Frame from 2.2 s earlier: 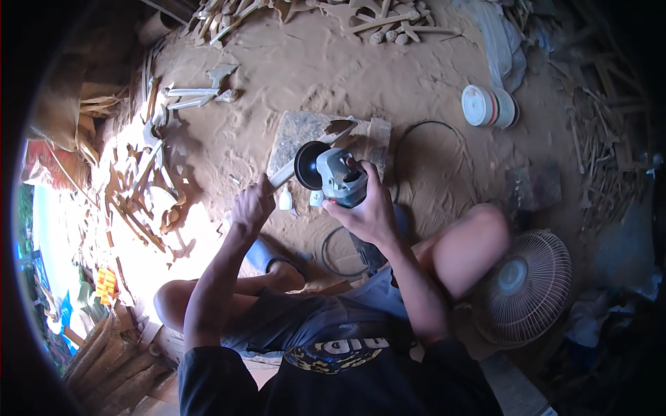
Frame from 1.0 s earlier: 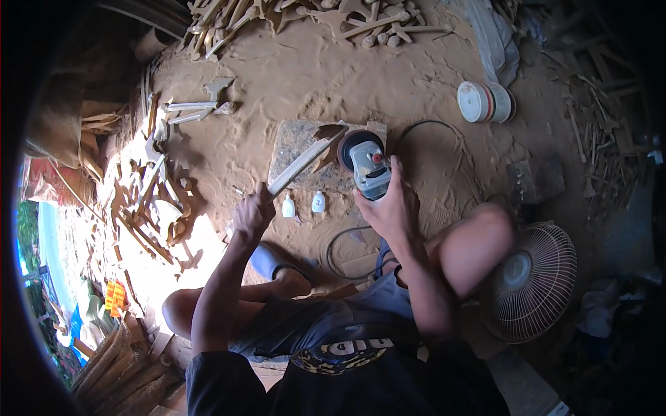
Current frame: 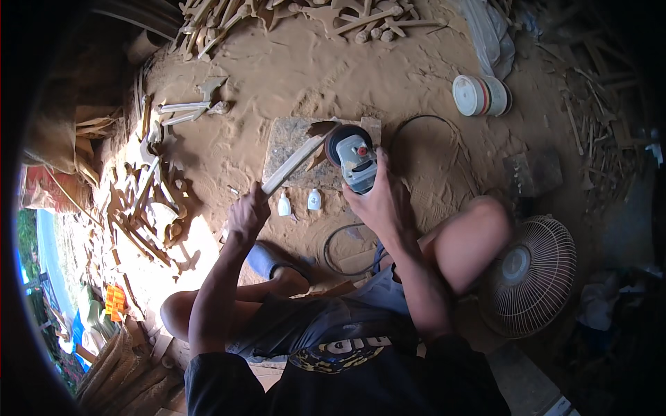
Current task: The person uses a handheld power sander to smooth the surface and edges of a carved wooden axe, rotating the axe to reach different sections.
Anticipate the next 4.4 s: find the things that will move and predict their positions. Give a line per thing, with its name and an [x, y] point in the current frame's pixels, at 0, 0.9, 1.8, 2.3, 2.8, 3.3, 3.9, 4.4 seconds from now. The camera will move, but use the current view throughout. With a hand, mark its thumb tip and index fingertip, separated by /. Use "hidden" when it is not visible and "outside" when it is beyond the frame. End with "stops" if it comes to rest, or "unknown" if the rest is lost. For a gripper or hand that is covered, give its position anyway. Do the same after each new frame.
carved wooden axe: [301, 156] [312, 167] [236, 178] [258, 185] [256, 203] [241, 188] stops
handheld power sander: [360, 171] [388, 169] [417, 155] [386, 182] [291, 202] [267, 211] [266, 210] [273, 204]
left hand: [263, 194]/[258, 190] [294, 215]/[290, 212] [206, 149]/[215, 152] [216, 164]/[227, 151] [218, 172]/[206, 162] stops
right hand: [349, 187]/[380, 147] [372, 185]/[406, 153] [392, 164]/[438, 134] [364, 200]/[403, 157] [286, 226]/[298, 166] [268, 235]/[264, 180] [266, 234]/[263, 177] [274, 227]/[271, 172]

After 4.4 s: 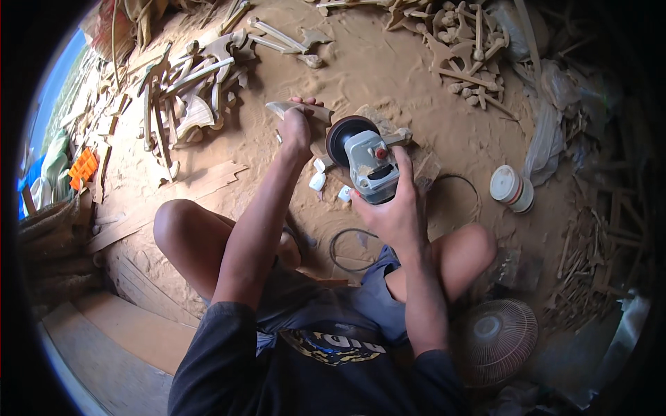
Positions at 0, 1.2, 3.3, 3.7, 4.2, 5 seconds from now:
carved wooden axe: [319, 144] [315, 146] [360, 149] [357, 153] [357, 156] [359, 145]
handheld power sander: [374, 175] [387, 167] [408, 196] [406, 193] [411, 199] [411, 198]
left hand: [310, 113]/[299, 100] [292, 116]/[291, 111] [364, 129]/[336, 110] [362, 129]/[334, 114] [360, 133]/[332, 115] [361, 131]/[338, 113]
right hand: [359, 194]/[392, 149] [374, 179]/[405, 139] [395, 199]/[428, 181] [394, 194]/[424, 180] [398, 198]/[432, 185] [401, 197]/[436, 183]

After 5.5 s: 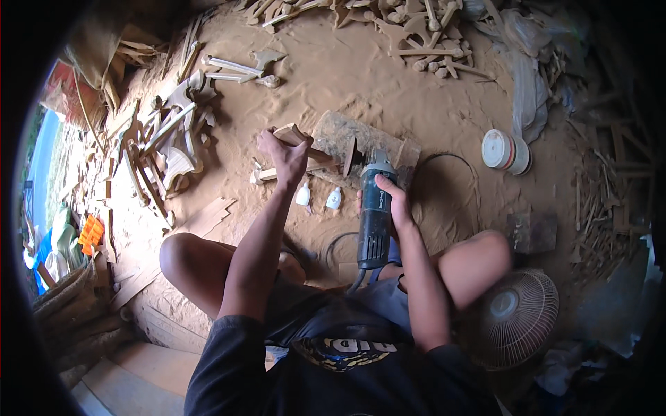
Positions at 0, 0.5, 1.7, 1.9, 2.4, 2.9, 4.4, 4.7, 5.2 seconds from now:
carved wooden axe: [313, 158] [316, 159] [128, 222] [127, 221] [224, 90] [436, 63] [284, 64] [271, 76] [287, 106]
handheld power sander: [376, 203] [379, 205] [383, 190] [386, 190] [381, 168] [381, 168] [381, 168] [382, 160] [373, 187]
left hand: [310, 140]/[279, 131] [312, 140]/[280, 132] [76, 168]/[85, 131] [78, 162]/[88, 126] [154, 88]/[185, 82] [298, 48]/[308, 54] [268, 87]/[247, 85] [242, 100]/[236, 82] [259, 122]/[258, 111]
right hand: [379, 176]/[368, 183] [384, 176]/[366, 187] [386, 172]/[374, 170] [366, 207]/[371, 204] [346, 209]/[354, 183] [410, 140]/[405, 154] [385, 176]/[401, 174] [361, 185]/[392, 178] [383, 174]/[363, 182]

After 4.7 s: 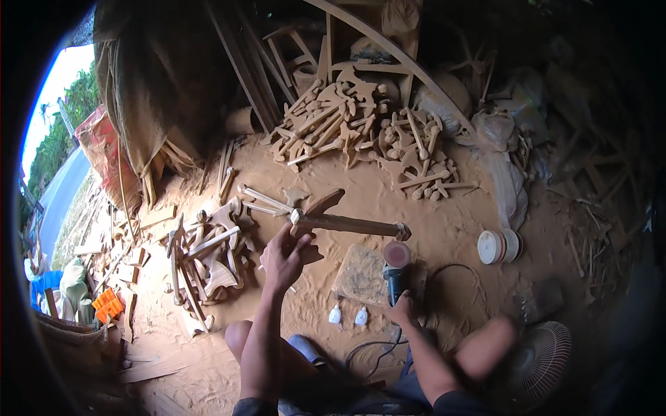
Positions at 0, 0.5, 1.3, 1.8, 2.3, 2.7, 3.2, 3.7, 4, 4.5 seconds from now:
carved wooden axe: [327, 222] [332, 243] [347, 253] [345, 256] [345, 257] [345, 258] [343, 261] [351, 250] [318, 233] [289, 261]
handheld power sander: [395, 281] [392, 301] [448, 284] [396, 287] [394, 283] [397, 282] [399, 283] [419, 285] [431, 294] [401, 295]
left hand: [309, 237]/[300, 223] [312, 253]/[310, 245] [327, 257]/[327, 258] [329, 264]/[329, 265] [332, 265]/[333, 266] [332, 265]/[333, 266] [330, 269]/[333, 269] [333, 253]/[338, 250] [290, 221]/[295, 223] [257, 234]/[277, 224]
right hand: [381, 302]/[405, 293] [399, 290]/[385, 298] [454, 273]/[442, 269] [387, 287]/[404, 275] [382, 288]/[406, 273] [389, 287]/[410, 274] [390, 288]/[405, 274] [407, 286]/[416, 279] [433, 278]/[431, 277] [408, 282]/[381, 294]

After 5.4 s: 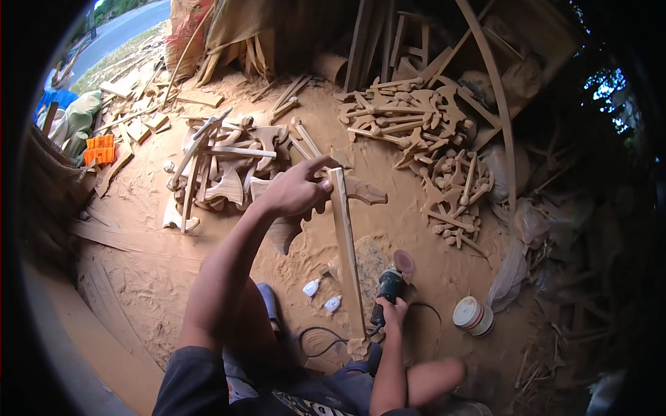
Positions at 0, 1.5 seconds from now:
carved wooden axe: [341, 213] [470, 268]
handheld power sander: [389, 288] [392, 309]
left hand: [327, 185]/[331, 188] [385, 278]/[383, 261]
right hand: [379, 300]/[382, 295] [404, 314]/[399, 318]

